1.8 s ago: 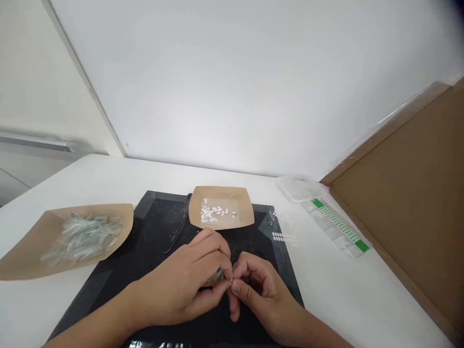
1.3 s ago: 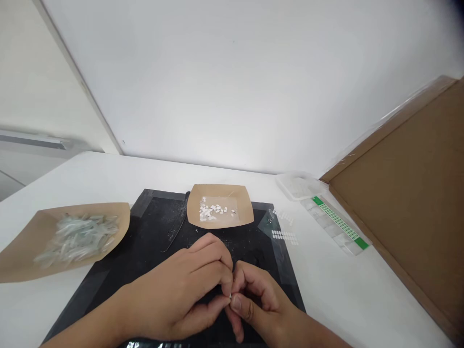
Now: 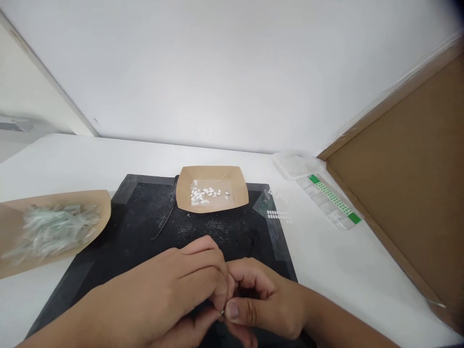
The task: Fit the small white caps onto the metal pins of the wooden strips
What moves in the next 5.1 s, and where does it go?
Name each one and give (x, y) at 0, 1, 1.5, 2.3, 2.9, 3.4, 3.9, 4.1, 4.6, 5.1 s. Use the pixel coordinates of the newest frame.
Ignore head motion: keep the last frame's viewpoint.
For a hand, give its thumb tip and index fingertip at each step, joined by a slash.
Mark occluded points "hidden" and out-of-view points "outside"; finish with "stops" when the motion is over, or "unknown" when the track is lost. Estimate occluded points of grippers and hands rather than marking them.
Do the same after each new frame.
small white cap: hidden (223, 311) (224, 303) (220, 290) (220, 290) (220, 292) (218, 296) (219, 282) (222, 265) (225, 267)
left hand: (211, 302)/(225, 319) (210, 302)/(218, 315) (210, 291)/(216, 308) (208, 282)/(217, 293) (206, 291)/(215, 297) (205, 290)/(216, 296) (206, 292)/(212, 298) (205, 291)/(216, 285) (219, 273)/(217, 273) (218, 271)/(221, 271)
right hand: (228, 315)/(227, 310) (232, 315)/(226, 309) (233, 308)/(229, 304) (226, 294)/(228, 294) (226, 294)/(226, 294) (226, 299)/(228, 294) (219, 305)/(226, 296) (222, 286)/(225, 291) (228, 269)/(226, 269) (230, 266)/(230, 268)

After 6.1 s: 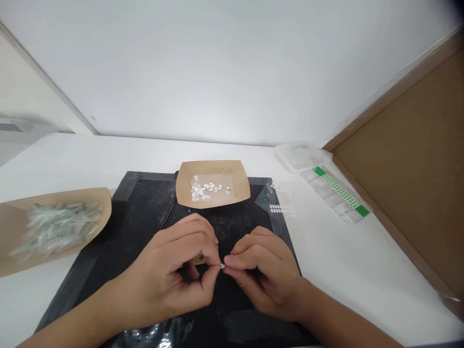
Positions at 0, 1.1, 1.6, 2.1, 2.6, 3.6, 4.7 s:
left hand: (210, 265)/(219, 273) (209, 265)/(217, 268) (208, 268)/(214, 270) (207, 266)/(212, 278) (209, 262)/(212, 274) (217, 262)/(216, 272) (217, 251)/(215, 271)

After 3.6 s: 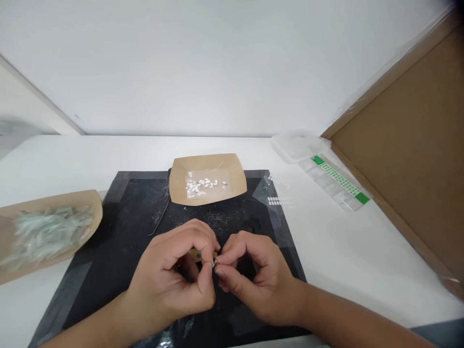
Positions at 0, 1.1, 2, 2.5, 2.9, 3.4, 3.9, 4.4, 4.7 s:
small metal pin: hidden hidden (219, 256) (219, 256) (218, 264) (215, 265) (220, 257) (221, 261) (223, 264)
left hand: (211, 261)/(209, 272) (211, 250)/(209, 271) (212, 259)/(214, 262) (210, 262)/(214, 266) (205, 270)/(211, 272) (207, 270)/(207, 275) (218, 256)/(216, 268) (220, 261)/(218, 262) (220, 267)/(220, 262)
right hand: (217, 273)/(223, 274) (219, 267)/(222, 267) (223, 263)/(225, 262) (222, 263)/(225, 264) (221, 269)/(222, 269) (217, 273)/(221, 272) (222, 266)/(224, 265) (224, 263)/(226, 268) (226, 259)/(227, 268)

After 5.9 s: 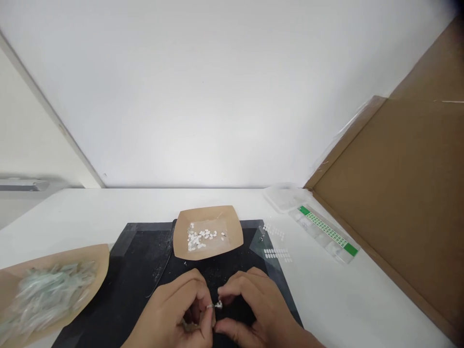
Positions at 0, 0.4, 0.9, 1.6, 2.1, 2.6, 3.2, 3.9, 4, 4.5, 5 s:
small white cap: (218, 304) (194, 272) (193, 267) (167, 238) (153, 244) (168, 244) (166, 247) (163, 250) stops
small metal pin: hidden hidden hidden (241, 262) (238, 269) (236, 274) (235, 278) (234, 279) (233, 280) (212, 308) (196, 319)
left hand: (202, 303)/(206, 314) (185, 273)/(191, 276) (183, 263)/(187, 266) (158, 236)/(159, 237) (147, 239)/(144, 248) (161, 243)/(158, 249) (161, 248)/(160, 255) (146, 243)/(157, 225) (147, 246)/(158, 216) (169, 301)/(183, 276) (176, 276)/(179, 258)
right hand: (216, 330)/(224, 298) (262, 234)/(267, 233) (260, 239)/(261, 245) (240, 261)/(237, 264) (238, 267)/(235, 271) (236, 274)/(234, 277) (235, 278)/(233, 280) (234, 280)/(231, 279) (233, 280)/(229, 274) (209, 316)/(209, 297) (195, 320)/(194, 315)

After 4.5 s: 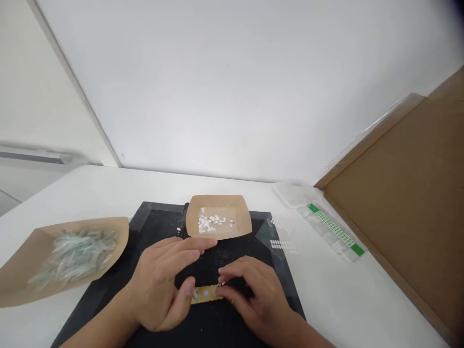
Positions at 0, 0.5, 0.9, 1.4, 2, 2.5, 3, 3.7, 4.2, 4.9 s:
small metal pin: (223, 283) (208, 291) stops
left hand: (186, 272)/(204, 250) (192, 252)/(197, 235) (193, 251)/(209, 238) (198, 252)/(213, 234) (189, 246)/(216, 239) (198, 252)/(214, 243) (190, 251)/(210, 237) (192, 257)/(197, 222) (193, 253)/(202, 223) (193, 252)/(204, 226)
right hand: (219, 289)/(220, 273) (206, 292)/(206, 287) (206, 293)/(206, 285) (208, 294)/(209, 287) (238, 273)/(233, 273) (283, 238)/(288, 210) (290, 221)/(285, 210) (304, 217)/(308, 201) (288, 251)/(290, 246) (290, 244)/(287, 242)

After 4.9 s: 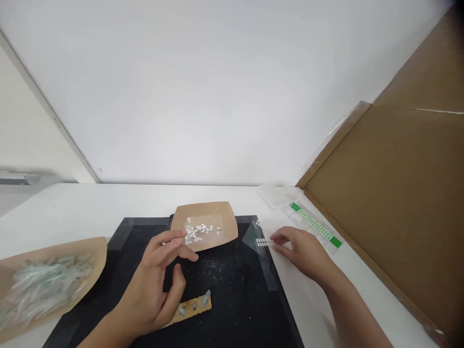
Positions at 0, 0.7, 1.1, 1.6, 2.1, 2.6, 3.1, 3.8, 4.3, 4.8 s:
clear sheet with two rows of white dots: (267, 243) (253, 246) (253, 246) (251, 245) (251, 242) (258, 236) (263, 239) (241, 246) stops
left hand: (177, 265)/(184, 236) (177, 264)/(184, 236) (176, 266)/(182, 238) (176, 268)/(182, 239) (177, 269)/(187, 240) (179, 268)/(194, 247) (179, 268)/(195, 250) (211, 300)/(217, 293) (213, 299)/(214, 299) (211, 296)/(214, 298)
right hand: (276, 244)/(274, 243) (265, 235)/(263, 242) (262, 247)/(262, 249) (261, 246)/(264, 250) (263, 245)/(266, 249) (266, 240)/(270, 245) (266, 241)/(272, 245) (223, 288)/(223, 296) (221, 289)/(221, 298) (220, 297)/(218, 299)

